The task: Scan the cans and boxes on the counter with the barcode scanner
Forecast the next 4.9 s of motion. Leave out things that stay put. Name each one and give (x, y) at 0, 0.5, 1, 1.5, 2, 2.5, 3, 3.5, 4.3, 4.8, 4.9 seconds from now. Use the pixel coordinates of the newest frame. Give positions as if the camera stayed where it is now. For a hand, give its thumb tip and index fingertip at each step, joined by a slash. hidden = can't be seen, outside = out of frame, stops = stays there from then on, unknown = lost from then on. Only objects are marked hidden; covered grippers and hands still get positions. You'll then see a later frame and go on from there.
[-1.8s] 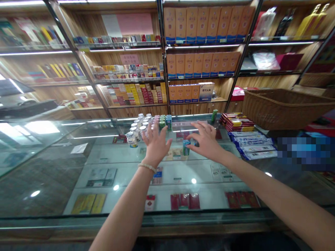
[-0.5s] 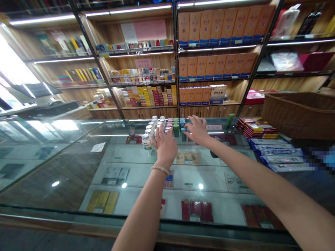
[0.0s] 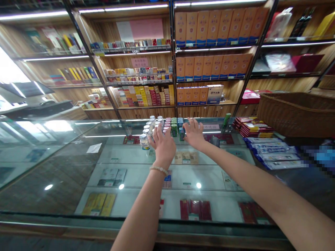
small blue can: (182, 134) (181, 130) (181, 130) (183, 126) stops
small green can: (227, 120) (227, 120) (227, 120) (227, 120) (227, 120) (227, 120) (227, 120) (228, 118) (210, 120) (203, 136) (204, 140)
left hand: (170, 139)/(170, 129) (175, 145)/(173, 132) (177, 145)/(174, 132) (185, 143)/(182, 131) (187, 141)/(186, 130) (186, 140)/(185, 131) (186, 140)/(186, 132) (186, 140)/(185, 132) (189, 142)/(188, 132) (197, 144)/(196, 137) (198, 146)/(197, 139)
right hand: (186, 136)/(183, 127) (185, 132)/(183, 125) (184, 133)/(182, 123) (206, 126)/(208, 115) (222, 123)/(225, 113) (230, 119)/(232, 105) (228, 119)/(227, 110) (228, 117)/(227, 113) (208, 122)/(208, 117) (201, 138)/(202, 132) (201, 143)/(203, 136)

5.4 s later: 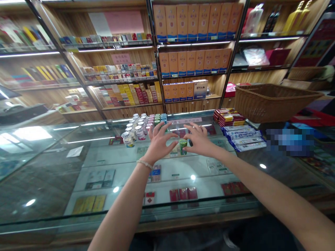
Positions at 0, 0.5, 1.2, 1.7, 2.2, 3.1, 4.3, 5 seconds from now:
small green can: (183, 147) (184, 147) (188, 140) (188, 138) (189, 138) hidden (172, 129) (171, 129)
black barcode scanner: (192, 143) (192, 143) (192, 143) (192, 143) (192, 143) (192, 143) (203, 138) (202, 140)
left hand: (177, 142)/(177, 138) (182, 146)/(181, 139) (182, 141)/(180, 137) stops
right hand: (183, 150)/(183, 142) (189, 154)/(187, 140) (186, 149)/(189, 144) (193, 141)/(193, 139) (193, 141)/(193, 138) (192, 148)/(201, 131) (194, 144)/(194, 141) (192, 147)/(194, 146)

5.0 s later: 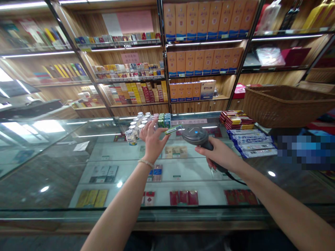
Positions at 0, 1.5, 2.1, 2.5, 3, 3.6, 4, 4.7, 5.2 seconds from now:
small green can: (173, 130) (174, 130) (174, 130) (174, 130) (175, 130) (175, 131) (174, 132) (172, 137) (175, 142)
black barcode scanner: (205, 143) (204, 143) (202, 146) (202, 147) (203, 147) (199, 152) stops
left hand: (168, 133)/(167, 131) (169, 134)/(167, 131) (170, 134)/(168, 131) (170, 134)/(168, 131) (170, 135)/(168, 132) (170, 135)/(169, 132) (170, 136)/(169, 132) (172, 139)/(172, 135) (174, 142)/(176, 135)
right hand: (194, 149)/(196, 148) (203, 147)/(204, 139) (201, 153)/(203, 145) (201, 154)/(203, 145) (200, 155)/(203, 145) (196, 155)/(204, 139) (199, 136)/(201, 131) (177, 139)/(177, 138) (179, 142)/(179, 141)

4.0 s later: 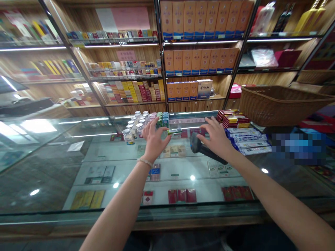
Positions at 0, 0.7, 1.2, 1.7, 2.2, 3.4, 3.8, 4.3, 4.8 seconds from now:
small green can: (173, 131) (171, 135) (174, 140) (174, 141) (173, 141) (159, 129) stops
left hand: (169, 135)/(168, 131) (171, 138)/(171, 134) (173, 141)/(175, 134) (166, 132)/(167, 123) (151, 129)/(147, 119) (145, 131)/(145, 121) stops
right hand: (197, 134)/(199, 130) (176, 138)/(176, 137) (177, 141)/(178, 140) (178, 136)/(178, 132) (174, 138)/(175, 135) (161, 131)/(158, 123) (162, 130)/(159, 123) (161, 129)/(158, 121) (162, 128)/(157, 120)

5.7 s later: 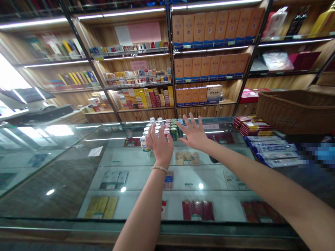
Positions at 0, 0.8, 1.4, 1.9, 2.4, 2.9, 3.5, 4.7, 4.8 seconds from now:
left hand: (168, 135)/(165, 126) (183, 136)/(182, 128) (193, 139)/(191, 129) (198, 138)/(196, 129) (220, 126)/(217, 116) (240, 118)/(239, 108) (248, 126)/(244, 116) (249, 126)/(249, 122) (249, 126)/(249, 122)
right hand: (180, 139)/(177, 122) (220, 143)/(222, 127) (217, 158)/(219, 139) (218, 161)/(219, 144) (218, 162)/(219, 145) (256, 133)/(257, 118) (273, 125)/(271, 115) (276, 125)/(268, 122) (276, 124)/(269, 121)

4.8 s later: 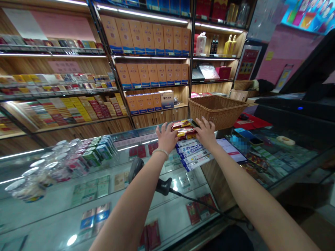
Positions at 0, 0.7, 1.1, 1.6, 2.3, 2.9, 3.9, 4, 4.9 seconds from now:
flat red and yellow box: (186, 131) (182, 129) (177, 129) (154, 136) (124, 163) (120, 166) (123, 163) (122, 163) (118, 163)
left hand: (178, 137)/(178, 134) (171, 134)/(172, 133) (165, 133)/(167, 129) (138, 141)/(137, 131) (103, 171)/(107, 167) (100, 171)/(106, 165) (106, 168)/(108, 170) (106, 168)/(107, 170) (98, 169)/(99, 172)
right hand: (197, 133)/(193, 130) (193, 131)/(191, 129) (190, 128)/(187, 127) (169, 136)/(167, 135) (141, 159)/(138, 159) (135, 166)/(133, 164) (140, 158)/(140, 149) (136, 163)/(135, 147) (133, 179)/(135, 148)

